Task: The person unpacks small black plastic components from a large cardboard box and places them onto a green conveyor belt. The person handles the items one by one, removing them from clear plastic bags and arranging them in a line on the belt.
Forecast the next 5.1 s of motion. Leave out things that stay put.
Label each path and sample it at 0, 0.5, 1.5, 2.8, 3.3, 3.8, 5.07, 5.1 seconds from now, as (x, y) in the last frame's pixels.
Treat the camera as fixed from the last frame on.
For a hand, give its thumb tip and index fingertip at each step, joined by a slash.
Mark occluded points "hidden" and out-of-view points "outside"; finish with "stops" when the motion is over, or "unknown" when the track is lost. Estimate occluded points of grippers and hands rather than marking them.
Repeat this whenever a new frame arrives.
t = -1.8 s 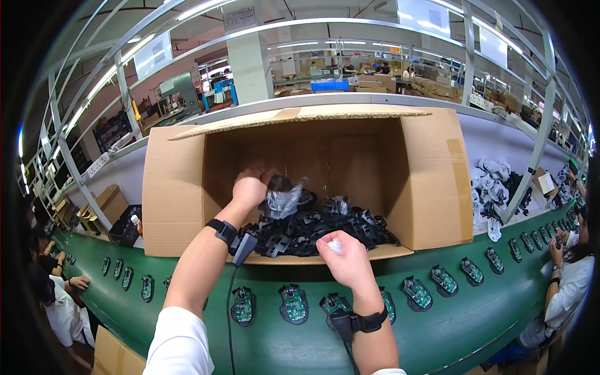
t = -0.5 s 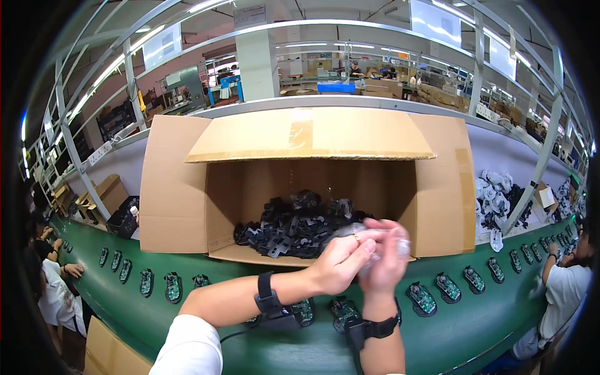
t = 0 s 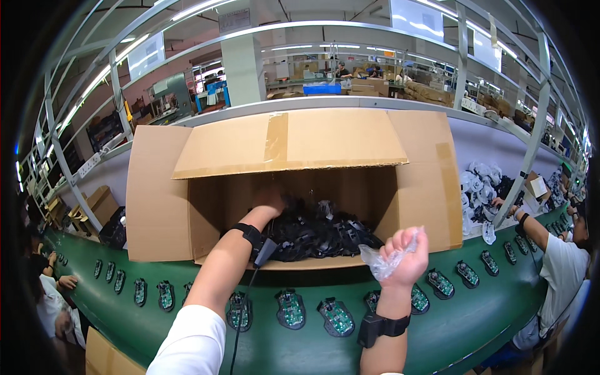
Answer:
crumpled wad of clear plastic bags: (390, 256) (339, 260) (345, 252) (307, 264) (252, 265) (318, 262) (270, 258) (269, 260)
clear plastic bag of black parts: (292, 203) (322, 223) (324, 237) (244, 207) (204, 250) hidden hidden hidden
left hand: (289, 199)/(284, 191) (307, 215)/(313, 215) (320, 249)/(318, 240) (239, 200)/(242, 202) (249, 279)/(245, 256) (243, 233)/(246, 233) (234, 230)/(240, 230) (235, 237)/(241, 238)
right hand: (426, 229)/(408, 238) (328, 239)/(333, 226) (341, 231)/(340, 231) (323, 233)/(308, 239) (257, 273)/(253, 256) (327, 251)/(328, 249) (256, 254)/(265, 237) (254, 256)/(262, 236)

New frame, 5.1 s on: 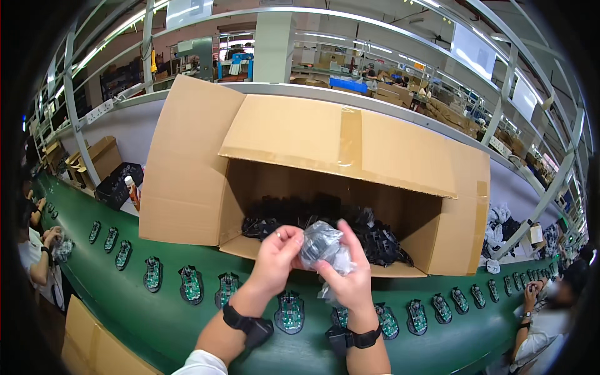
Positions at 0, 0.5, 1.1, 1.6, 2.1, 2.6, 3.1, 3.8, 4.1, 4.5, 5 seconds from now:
crumpled wad of clear plastic bags: (340, 264) (343, 271) (277, 242) (286, 201) (291, 195) (285, 206) (314, 231) (308, 259) (275, 252) (328, 268) (326, 263)
clear plastic bag of black parts: (321, 243) (301, 249) (261, 218) (275, 214) (272, 217) (260, 226) (272, 227) (302, 246) hidden hidden hidden
clear plastic bag of black parts: hidden hidden hidden hidden hidden hidden hidden hidden hidden (352, 213) (338, 208)
left hand: (299, 233)/(303, 234) (278, 228)/(288, 230) (255, 213)/(253, 207) (233, 212)/(243, 206) (250, 218)/(244, 210) (238, 214)/(238, 209) (266, 240)/(270, 241) (315, 275)/(310, 249) (278, 265)/(272, 245) (304, 290)/(315, 270) (341, 218)/(361, 209)
right hand: (325, 258)/(335, 238) (337, 249)/(333, 250) (279, 241)/(272, 230) (291, 201)/(279, 188) (283, 193)/(284, 189) (281, 207)/(277, 197) (301, 211)/(304, 204) (313, 265)/(299, 248) (313, 266)/(335, 219) (346, 248)/(347, 233) (302, 267)/(268, 291)

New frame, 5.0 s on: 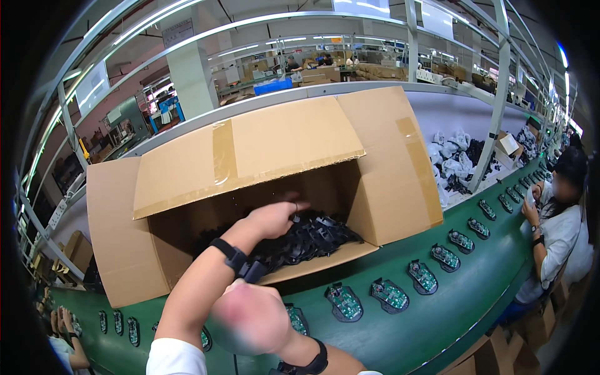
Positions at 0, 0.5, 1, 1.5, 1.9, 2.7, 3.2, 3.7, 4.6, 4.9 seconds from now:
crumpled wad of clear plastic bags: (273, 272) (269, 268) (261, 262) (253, 270) (255, 268) (273, 270) (228, 298) (228, 294) (323, 285) (318, 289)
clear plastic bag of black parts: (271, 214) (260, 213) (228, 237) (194, 232) (201, 242) (250, 282) (206, 279) hidden hidden hidden
left hand: (292, 219)/(308, 202) (244, 200)/(249, 193) (210, 207)/(207, 219) (184, 210)/(183, 195) (183, 213)/(183, 196) (248, 303)/(256, 290) (242, 299)/(222, 296) (234, 298)/(222, 285) (264, 221)/(270, 216) (261, 211)/(261, 209)
right hand: (238, 286)/(224, 317) (240, 265)/(259, 238) (252, 262)/(257, 261) (240, 270)/(247, 267) (240, 268)/(248, 265) (293, 248)/(277, 249) (235, 291)/(224, 275) (232, 281)/(216, 266) (342, 267)/(337, 275) (331, 273)/(323, 277)

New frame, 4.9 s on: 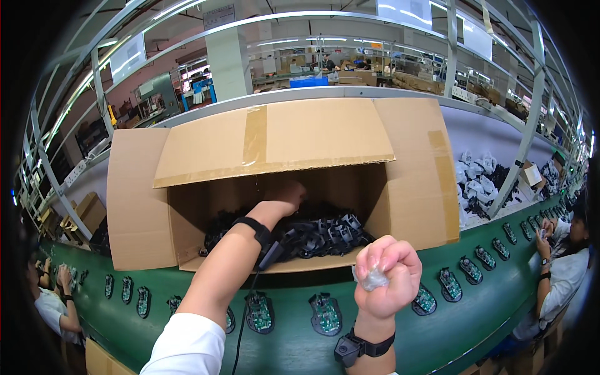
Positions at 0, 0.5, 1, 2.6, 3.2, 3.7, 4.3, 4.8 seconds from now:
crumpled wad of clear plastic bags: (373, 278) (267, 275) (273, 269) (263, 257) (236, 274) (201, 287) (250, 295) (198, 324)
clear plastic bag of black parts: hidden (242, 247) (238, 250) (206, 207) (229, 260) hidden hidden hidden
left hand: (299, 198)/(299, 196) (222, 235)/(224, 235) (212, 249)/(217, 250) (191, 195)/(191, 193) (247, 278)/(229, 259) (189, 284)/(189, 271) (241, 254)/(253, 226) (263, 239)/(274, 216)
right hand: (387, 263)/(382, 266) (251, 279)/(258, 256) (264, 252)/(270, 246) (246, 251)/(251, 246) (255, 273)/(237, 253) (211, 303)/(207, 252) (244, 285)/(232, 272) (201, 331)/(187, 321)

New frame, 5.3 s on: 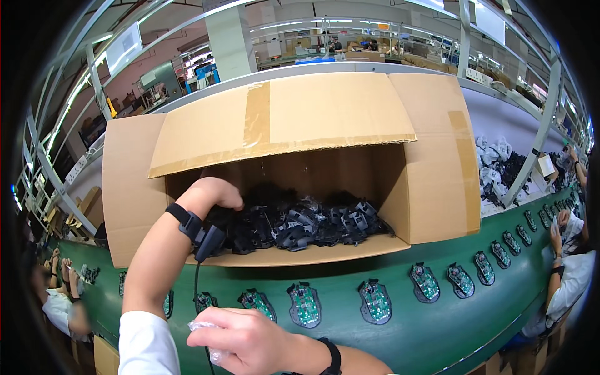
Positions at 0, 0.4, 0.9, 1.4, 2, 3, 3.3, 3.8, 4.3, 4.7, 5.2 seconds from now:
crumpled wad of clear plastic bags: (208, 339) (209, 340) (207, 341) (208, 338) (209, 339) (210, 341) (216, 337) (226, 333) (217, 314) (240, 252) (255, 196)
clear plastic bag of black parts: hidden hidden hidden hidden hidden hidden hidden (238, 191) (196, 197) (203, 222) (231, 216)
left hand: (241, 206)/(236, 198) (279, 221)/(270, 206) (276, 232)/(295, 201) (275, 219)/(272, 207) (269, 229)/(275, 218) (272, 233)/(294, 218) (276, 223)/(289, 206) (223, 200)/(222, 180) (186, 188)/(184, 187) (177, 208)/(180, 197) (209, 201)/(216, 185)
right hand: (213, 352)/(200, 344) (217, 350)/(205, 342) (215, 352)/(204, 342) (215, 350)/(207, 339) (217, 349)/(213, 340) (220, 351)/(214, 339) (226, 347)/(218, 337) (237, 344)/(221, 336) (219, 317)/(205, 314) (228, 229)/(231, 225) (242, 192)/(251, 193)

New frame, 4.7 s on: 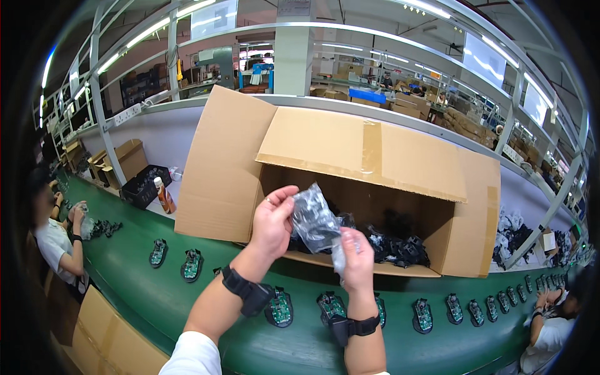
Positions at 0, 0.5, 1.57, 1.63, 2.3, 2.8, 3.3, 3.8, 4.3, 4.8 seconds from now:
crumpled wad of clear plastic bags: (345, 255) (364, 211) (391, 206) (391, 216) (401, 209) (388, 249) (340, 261) (368, 261) (364, 270) (348, 261)
clear plastic bag of black parts: (315, 219) (334, 221) (358, 235) (357, 229) (365, 213) (378, 238) hidden hidden hidden hidden
clear plastic bag of black parts: (291, 220) (291, 220) (291, 220) (291, 220) (291, 220) (291, 220) (291, 220) (291, 220) (285, 199) (335, 235)
left hand: (290, 198)/(294, 189) (313, 202)/(325, 190) (355, 223)/(356, 219) (351, 210)/(351, 209) (352, 198)/(353, 199) (371, 260)/(368, 244) (331, 263)/(335, 250) (347, 278)/(356, 253) (284, 187)/(281, 189) (322, 213)/(325, 229)
right hand: (345, 233)/(337, 230) (356, 205)/(359, 208) (380, 204)/(381, 207) (379, 208)/(379, 209) (394, 204)/(397, 203) (403, 242)/(386, 232) (373, 261)/(371, 254) (374, 253)/(380, 249) (368, 256)/(364, 251) (341, 244)/(344, 230)

